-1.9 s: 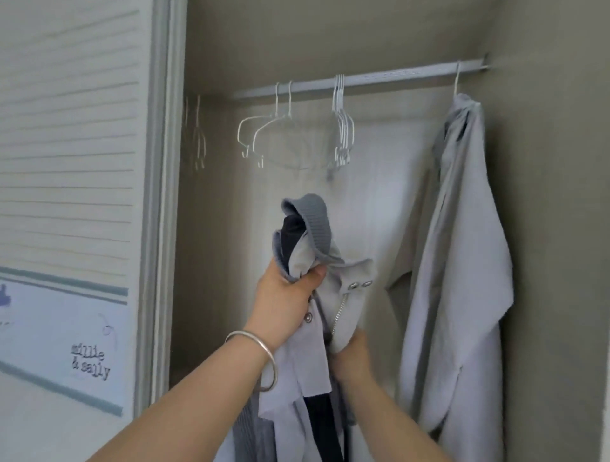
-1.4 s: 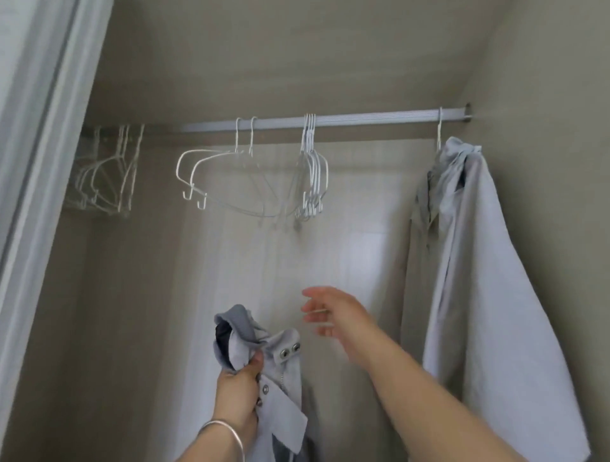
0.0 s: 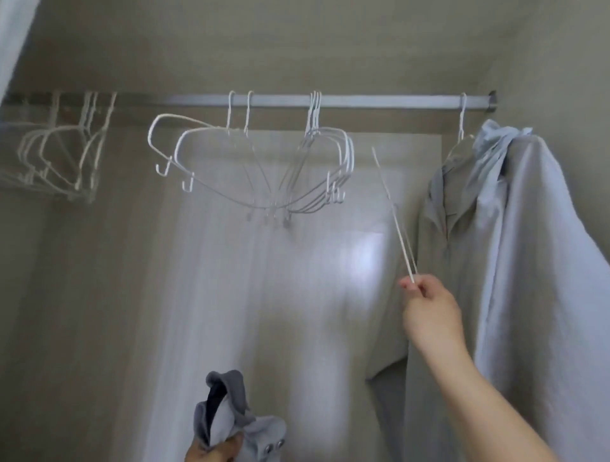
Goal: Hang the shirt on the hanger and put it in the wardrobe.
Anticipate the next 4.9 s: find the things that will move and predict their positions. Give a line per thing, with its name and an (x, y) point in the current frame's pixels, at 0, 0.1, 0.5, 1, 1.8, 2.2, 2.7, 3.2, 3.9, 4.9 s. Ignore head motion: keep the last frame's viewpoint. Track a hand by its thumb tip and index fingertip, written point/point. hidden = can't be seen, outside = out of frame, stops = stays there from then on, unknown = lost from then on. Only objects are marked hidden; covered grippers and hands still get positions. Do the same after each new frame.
grey jacket with knit sleeves: (248, 453) (247, 455) outside outside outside outside outside outside outside outside
white wire hanger: (400, 233) (395, 297) outside outside outside outside outside outside outside outside
right hand: (411, 283)/(395, 281) (405, 349)/(389, 345) outside outside outside outside outside outside outside outside

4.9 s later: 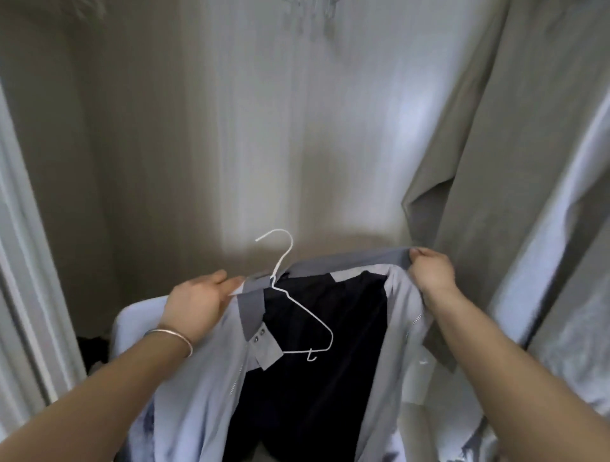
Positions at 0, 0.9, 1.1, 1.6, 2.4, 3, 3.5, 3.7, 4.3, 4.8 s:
grey jacket with knit sleeves: (276, 367) (292, 340) (313, 324) (330, 321) (325, 287) (528, 81) outside (568, 26) (555, 125) hidden
white wire hanger: (276, 314) (293, 271) (326, 242) (351, 234) (328, 206) outside outside outside hidden hidden
left hand: (232, 293)/(239, 284) (240, 204)/(251, 226) (263, 234)/(258, 258) (288, 239)/(264, 266) (265, 206)/(247, 230) (523, 120)/(467, 94) (489, 75)/(495, 70) (474, 97)/(458, 105) (335, 219)/(339, 213) unknown
right hand: (416, 249)/(406, 252) (351, 264)/(371, 287) (382, 240)/(397, 258) (366, 236)/(368, 224) (398, 240)/(429, 260) outside outside outside (355, 205)/(347, 195) unknown

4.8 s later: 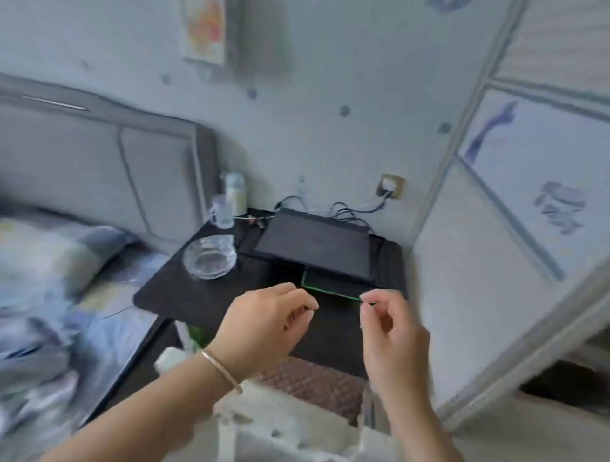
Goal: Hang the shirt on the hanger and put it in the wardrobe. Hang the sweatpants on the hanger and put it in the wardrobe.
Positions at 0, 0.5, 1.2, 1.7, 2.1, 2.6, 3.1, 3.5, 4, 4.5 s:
grey sweat jacket with navy stripes: (29, 348) (29, 348) (29, 348) (14, 355) outside outside outside outside (115, 216) (568, 236)
left hand: (310, 312)/(314, 313) outside outside outside outside outside outside outside outside unknown
right hand: (359, 305)/(353, 305) outside outside outside outside outside outside outside outside unknown

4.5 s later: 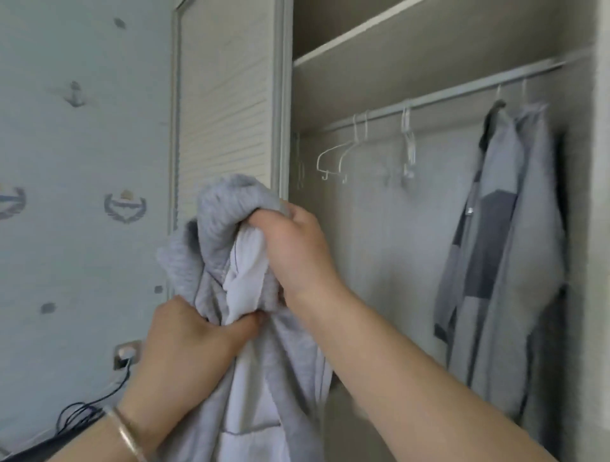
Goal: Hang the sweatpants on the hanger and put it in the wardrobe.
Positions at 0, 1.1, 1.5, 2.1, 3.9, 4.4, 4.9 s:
grey sweat jacket with navy stripes: (253, 324) hidden hidden hidden (385, 351) (364, 371) (359, 379)
white wire hanger: hidden (425, 150) hidden hidden (417, 309) (400, 333) (382, 357)

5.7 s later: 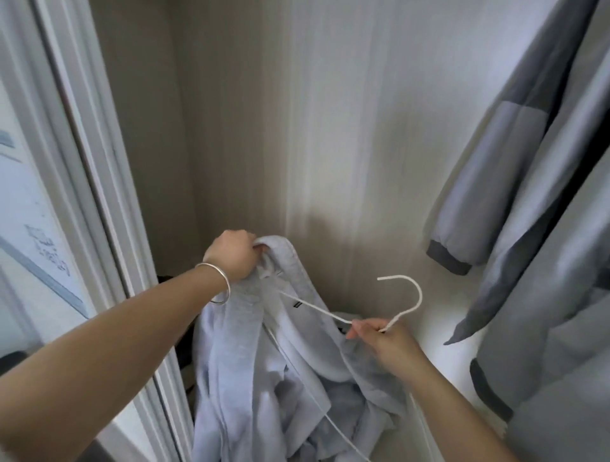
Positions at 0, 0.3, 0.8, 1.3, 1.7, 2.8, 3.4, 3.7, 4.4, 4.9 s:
grey sweat jacket with navy stripes: (286, 367) (278, 352) (285, 360) (302, 376) (290, 361) (315, 338) (317, 319) (312, 332) (316, 333) (331, 327)
white wire hanger: (338, 362) (334, 352) (350, 358) (365, 366) (328, 309) (309, 303) (313, 257) (328, 259) (351, 263) (357, 273)
left hand: (262, 241)/(254, 249) (272, 236)/(278, 254) (267, 298)/(270, 270) (347, 302)/(323, 302) (292, 245)/(287, 261) (257, 271)/(261, 263) (283, 235)/(285, 239) (297, 249)/(296, 256) (325, 195)/(331, 220) (304, 226)/(292, 255)
right hand: (354, 321)/(350, 337) (337, 310)/(332, 327) (352, 305)/(345, 317) (380, 306)/(349, 328) (340, 377)/(340, 331) (407, 262)/(417, 263) (353, 327)/(373, 335) (341, 247)/(352, 222) (346, 247)/(355, 228) (386, 252)/(394, 262)

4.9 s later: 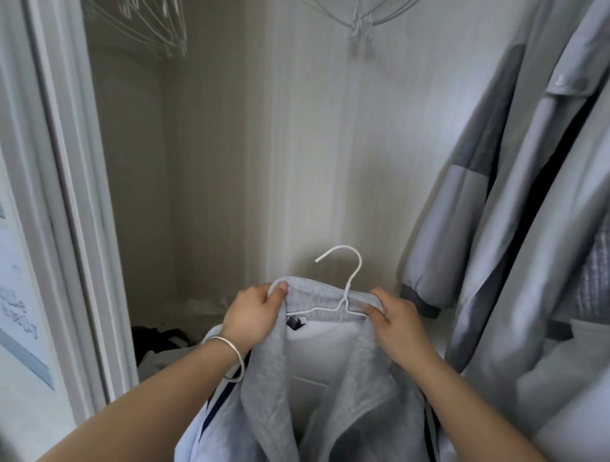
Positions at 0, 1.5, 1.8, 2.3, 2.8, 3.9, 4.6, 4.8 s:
grey sweat jacket with navy stripes: (310, 381) (323, 370) (368, 290) (452, 168) outside (541, 110) hidden hidden
white wire hanger: (334, 324) (362, 315) (406, 235) (444, 127) outside outside hidden hidden
left hand: (283, 278)/(271, 308) (301, 256)/(295, 280) (332, 209)/(319, 222) (407, 159)/(401, 160) (499, 24)/(502, 8) (458, 270)/(467, 256) outside unknown
right hand: (361, 302)/(368, 312) (368, 292)/(377, 311) (400, 208)/(405, 214) (471, 173)/(476, 188) outside (503, 216)/(503, 168) outside unknown

